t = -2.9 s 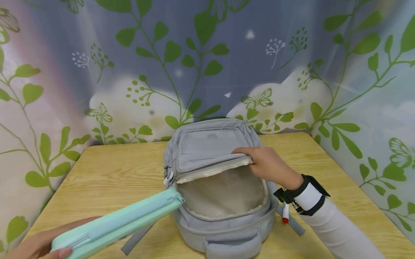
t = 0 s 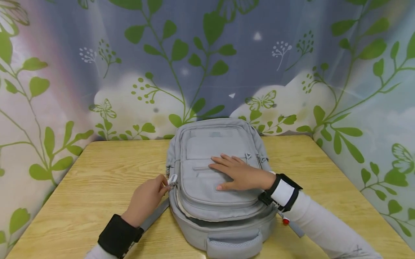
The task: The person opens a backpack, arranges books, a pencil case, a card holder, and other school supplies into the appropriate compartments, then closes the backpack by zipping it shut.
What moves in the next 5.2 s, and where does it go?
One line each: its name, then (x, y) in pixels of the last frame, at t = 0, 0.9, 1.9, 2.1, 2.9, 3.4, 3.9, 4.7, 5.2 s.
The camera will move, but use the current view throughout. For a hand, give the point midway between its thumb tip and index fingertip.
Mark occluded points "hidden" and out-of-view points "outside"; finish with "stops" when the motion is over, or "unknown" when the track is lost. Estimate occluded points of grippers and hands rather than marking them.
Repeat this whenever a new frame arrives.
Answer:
left hand: (172, 185) (217, 234) (211, 218) (208, 215) (205, 218) (207, 208) (213, 161) (216, 160) (216, 160)

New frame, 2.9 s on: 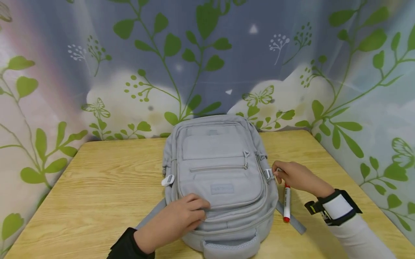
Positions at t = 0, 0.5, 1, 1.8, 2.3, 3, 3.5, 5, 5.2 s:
left hand: (203, 218) (205, 209) (210, 160) (214, 158) (214, 158) (210, 165) (229, 209) (170, 174) (173, 175)
right hand: (271, 172) (262, 158) (253, 157) (268, 186) (241, 218) (230, 211) (231, 205) (236, 195) (235, 196)

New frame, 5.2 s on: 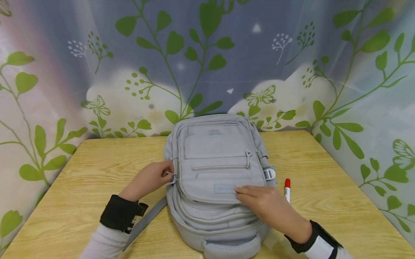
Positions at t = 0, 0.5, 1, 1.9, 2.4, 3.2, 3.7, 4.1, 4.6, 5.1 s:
white marker with red cap: (287, 194) (287, 194) (287, 194) (253, 189) hidden hidden hidden hidden hidden hidden
left hand: (174, 174) (199, 181) (205, 158) (208, 159) (206, 165) (181, 171) (180, 172) (177, 179) (191, 206) (213, 216)
right hand: (236, 196) (243, 180) (277, 179) (258, 201) (226, 168) (222, 202) (221, 160) (221, 163) unknown

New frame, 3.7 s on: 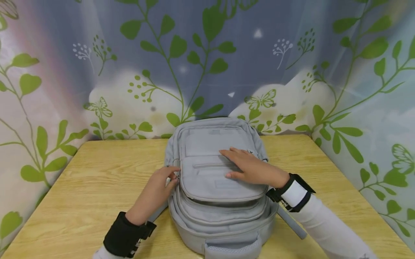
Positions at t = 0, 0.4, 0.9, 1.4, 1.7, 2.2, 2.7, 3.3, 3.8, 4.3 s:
left hand: (181, 174) (178, 181) (193, 208) (214, 218) (206, 221) (209, 202) (208, 201) (206, 201) (192, 166) unknown

